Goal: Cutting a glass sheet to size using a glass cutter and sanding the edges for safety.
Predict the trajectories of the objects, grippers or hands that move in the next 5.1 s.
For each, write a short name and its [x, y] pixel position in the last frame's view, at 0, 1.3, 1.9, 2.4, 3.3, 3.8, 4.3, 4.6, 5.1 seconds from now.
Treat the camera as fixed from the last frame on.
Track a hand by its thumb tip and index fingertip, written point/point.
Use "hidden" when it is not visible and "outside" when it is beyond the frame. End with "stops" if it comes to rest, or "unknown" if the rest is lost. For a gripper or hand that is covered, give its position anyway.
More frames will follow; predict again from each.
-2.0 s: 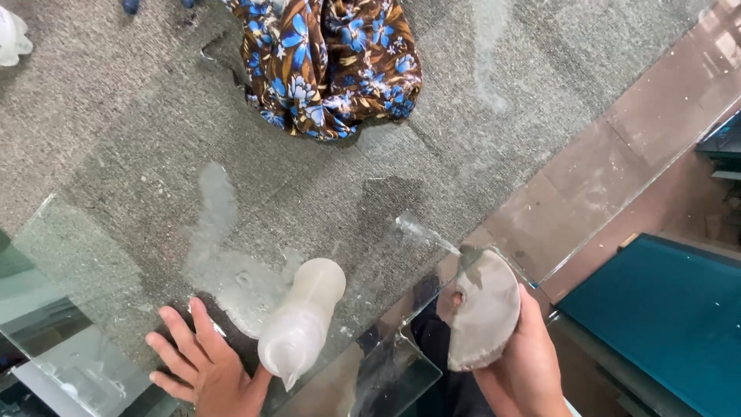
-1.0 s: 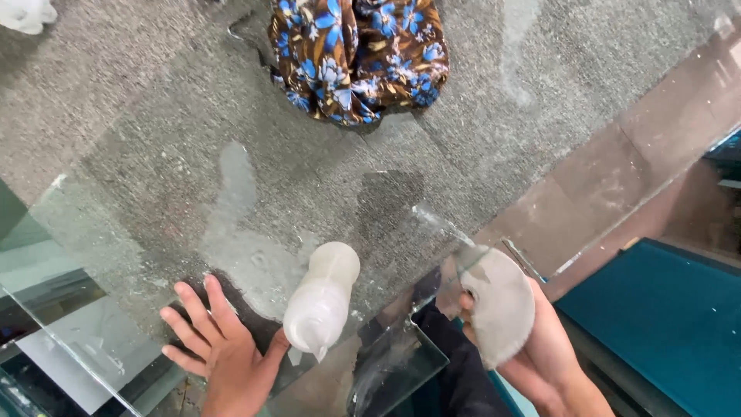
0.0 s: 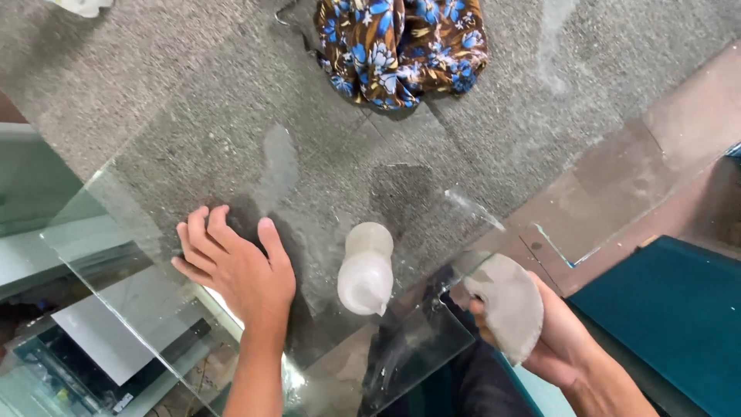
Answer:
grey half-disc sanding stone: [508, 306] [500, 318] [494, 318] [484, 311] [543, 257] [550, 258] [561, 283] [557, 308] [550, 293]
right hand: [506, 270]/[475, 270] [492, 284]/[460, 272] [501, 296]/[461, 288] [494, 298]/[453, 288] [505, 258]/[562, 243] [514, 260]/[578, 245] [527, 284]/[588, 270] [525, 310]/[579, 290] [562, 290]/[547, 259]

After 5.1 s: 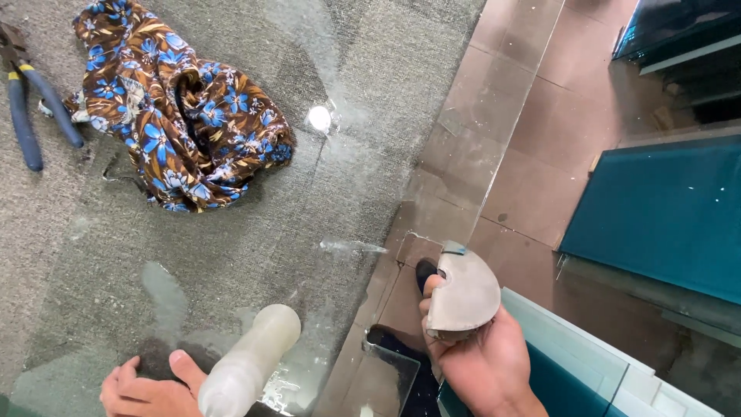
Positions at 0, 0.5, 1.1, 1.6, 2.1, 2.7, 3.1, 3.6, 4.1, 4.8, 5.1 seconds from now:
grey half-disc sanding stone: [464, 293] [461, 291] [450, 279] [447, 276] [445, 278] [451, 285] [459, 284] [467, 297] [507, 291] [460, 261] [459, 256]
right hand: [473, 285]/[447, 262] [459, 275]/[435, 264] [442, 272]/[438, 258] [439, 267]/[428, 249] [441, 263]/[430, 253] [453, 274]/[426, 256] [453, 269]/[436, 258] [470, 319]/[488, 275] [482, 309]/[512, 262] [451, 289]/[450, 241] [456, 289]/[448, 244]

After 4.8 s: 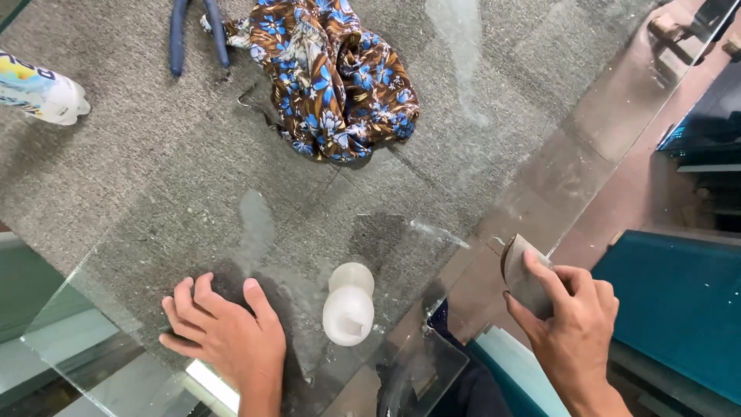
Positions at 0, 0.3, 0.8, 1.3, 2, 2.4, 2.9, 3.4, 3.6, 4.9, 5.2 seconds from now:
grey half-disc sanding stone: [529, 277] [525, 273] [528, 278] [533, 276] [550, 292] [544, 286] [566, 311] [563, 331] [530, 344] [526, 293] [527, 297]
right hand: [508, 301]/[529, 256] [510, 303]/[522, 258] [510, 309]/[525, 256] [519, 305]/[527, 250] [540, 321]/[546, 266] [531, 318]/[538, 266] [558, 341]/[561, 295] [548, 345]/[566, 299] [548, 323]/[510, 308] [526, 284]/[523, 274] [532, 284]/[520, 284]

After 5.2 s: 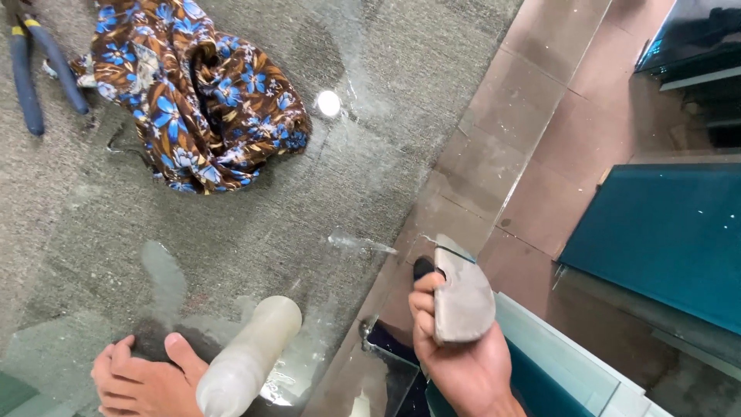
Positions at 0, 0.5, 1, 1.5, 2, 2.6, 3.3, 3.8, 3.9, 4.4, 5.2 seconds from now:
grey half-disc sanding stone: [462, 293] [449, 282] [450, 282] [450, 282] [462, 285] [467, 277] [454, 381] [431, 363] [434, 360] [424, 359] [429, 367]
right hand: [466, 277]/[452, 280] [451, 268]/[437, 268] [444, 272]/[439, 266] [445, 272]/[442, 261] [468, 269]/[450, 263] [471, 274]/[452, 255] [461, 357]/[442, 340] [437, 349]/[435, 319] [440, 349]/[432, 321] [427, 375]/[420, 328] [430, 345]/[410, 334]

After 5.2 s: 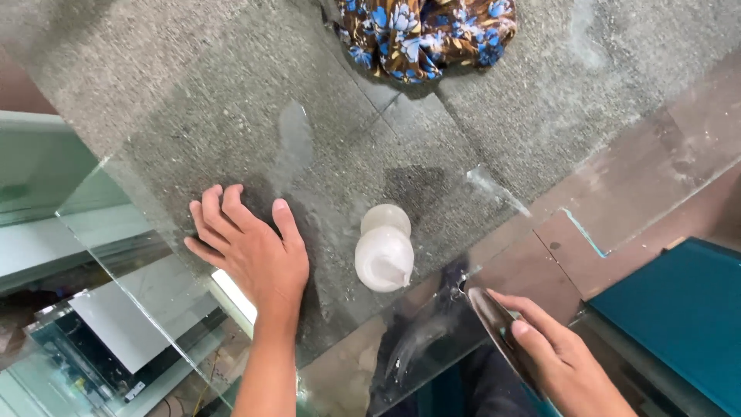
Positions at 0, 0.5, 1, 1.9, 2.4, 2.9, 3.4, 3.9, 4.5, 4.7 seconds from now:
grey half-disc sanding stone: [501, 336] [509, 331] [500, 328] [487, 328] [497, 337] [513, 334] [540, 360] [533, 262] [519, 264] [517, 257]
right hand: [515, 316]/[486, 299] [511, 289]/[469, 298] [504, 292]/[467, 293] [489, 348]/[481, 300] [495, 356]/[488, 307] [528, 300]/[476, 303] [550, 321]/[491, 329] [528, 281]/[552, 239] [508, 283]/[534, 244] [502, 284]/[526, 246]

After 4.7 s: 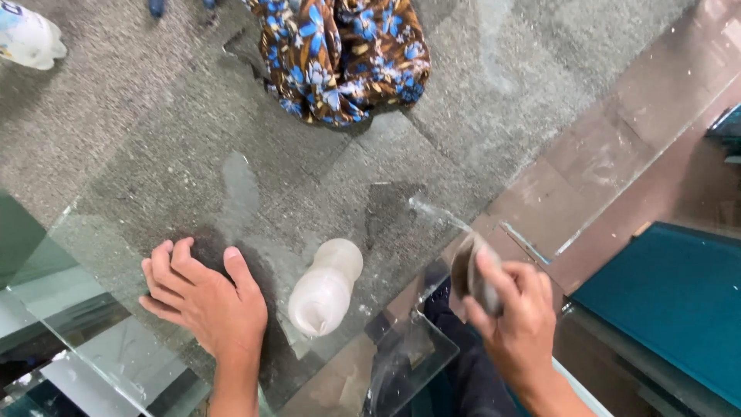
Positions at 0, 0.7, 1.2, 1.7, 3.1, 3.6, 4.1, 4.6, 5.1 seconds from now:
grey half-disc sanding stone: [475, 276] [472, 278] [452, 298] [474, 281] [506, 304] [506, 290] [507, 294] [501, 296] [486, 303]
right hand: [465, 304]/[481, 265] [462, 297]/[482, 263] [441, 320]/[453, 288] [467, 301]/[480, 265] [533, 272]/[483, 261] [504, 256]/[489, 264] [518, 263]/[478, 257] [500, 264]/[462, 260] [488, 269]/[456, 263]

